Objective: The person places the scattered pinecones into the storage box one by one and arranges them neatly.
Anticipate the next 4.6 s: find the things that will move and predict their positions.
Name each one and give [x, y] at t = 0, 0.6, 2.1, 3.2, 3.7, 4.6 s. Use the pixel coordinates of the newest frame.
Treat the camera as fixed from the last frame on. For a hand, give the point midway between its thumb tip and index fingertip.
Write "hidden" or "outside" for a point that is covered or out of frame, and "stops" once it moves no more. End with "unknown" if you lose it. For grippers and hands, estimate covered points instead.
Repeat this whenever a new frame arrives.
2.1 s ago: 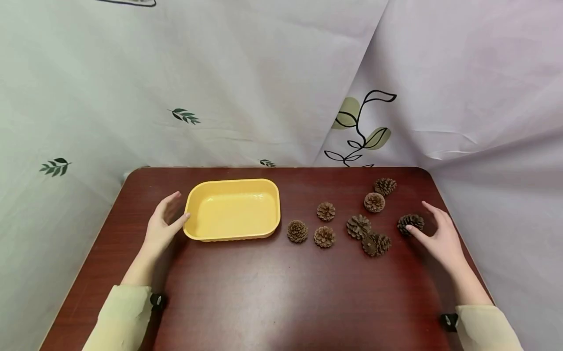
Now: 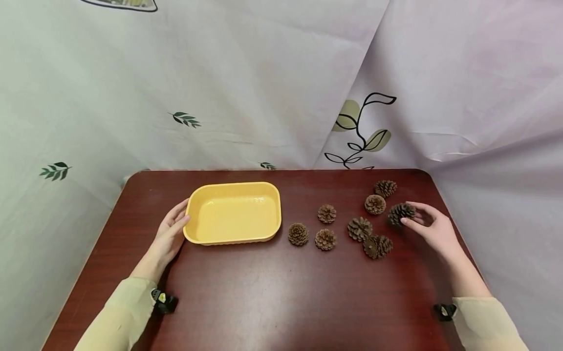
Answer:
dark brown pinecone: [401, 214] [356, 209] [240, 222] [210, 227] [205, 229] [206, 231]
right hand: [405, 212] [358, 205] [232, 220] [200, 228] [195, 231] [215, 222]

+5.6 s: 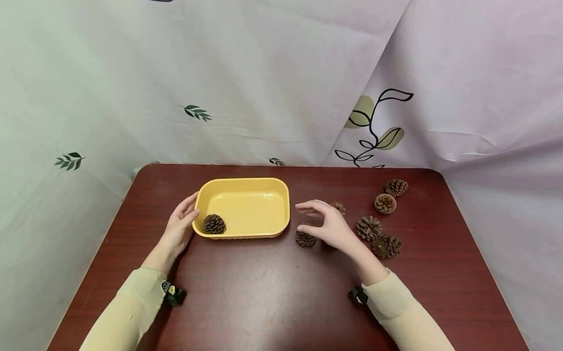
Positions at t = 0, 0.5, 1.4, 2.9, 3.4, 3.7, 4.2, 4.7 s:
round brown pinecone: [305, 236] [305, 236] [306, 234] [273, 205] [250, 212] [242, 217] [237, 223] [233, 223]
right hand: [293, 219] [301, 229] [299, 232] [266, 203] [241, 210] [232, 214] [227, 222] [223, 225]

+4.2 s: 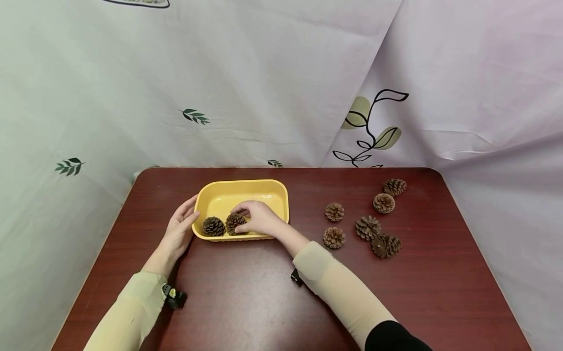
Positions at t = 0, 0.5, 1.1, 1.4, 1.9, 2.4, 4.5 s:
right hand: [226, 224] [222, 227] [222, 225] [227, 221] [246, 216] [271, 218] [330, 235]

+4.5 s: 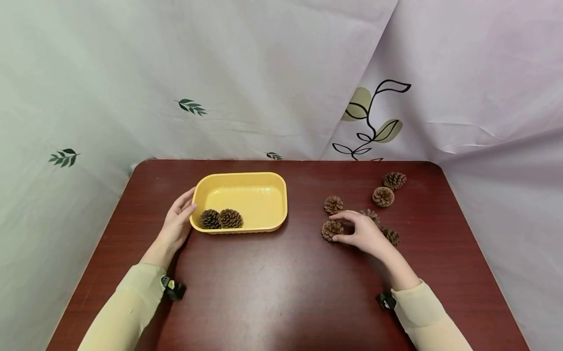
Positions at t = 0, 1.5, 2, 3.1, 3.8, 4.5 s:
small light brown pinecone: [332, 230] [319, 218] [300, 203] [253, 208] [251, 215] [253, 216]
right hand: [329, 229] [317, 215] [297, 201] [245, 205] [241, 213] [242, 219]

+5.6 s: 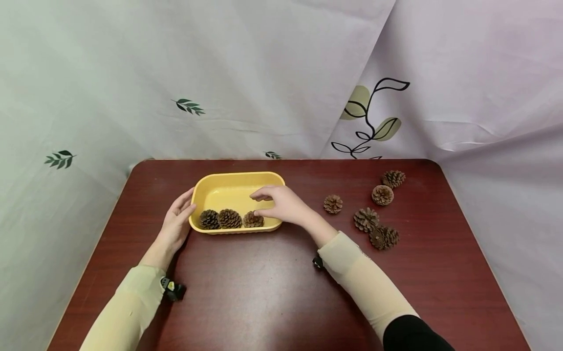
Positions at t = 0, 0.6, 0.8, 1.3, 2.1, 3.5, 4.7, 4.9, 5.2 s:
small reddish brown pinecone: [333, 204] [333, 204] [333, 204] [333, 204] [333, 204] [333, 203] [325, 203] [319, 200] [309, 196]
right hand: [247, 206] [278, 198] [288, 198] [311, 198] [332, 200] [332, 202] [323, 200] [317, 197] [307, 194]

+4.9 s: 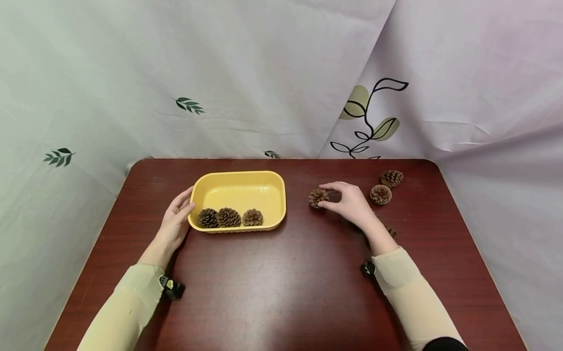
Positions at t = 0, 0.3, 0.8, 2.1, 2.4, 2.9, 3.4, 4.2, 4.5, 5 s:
small reddish brown pinecone: [318, 199] [308, 195] [288, 193] [271, 208] [269, 212] [268, 215] stops
right hand: [316, 196] [306, 193] [284, 192] [265, 208] [262, 213] [262, 215] [264, 216] [273, 204] [295, 204] [334, 207]

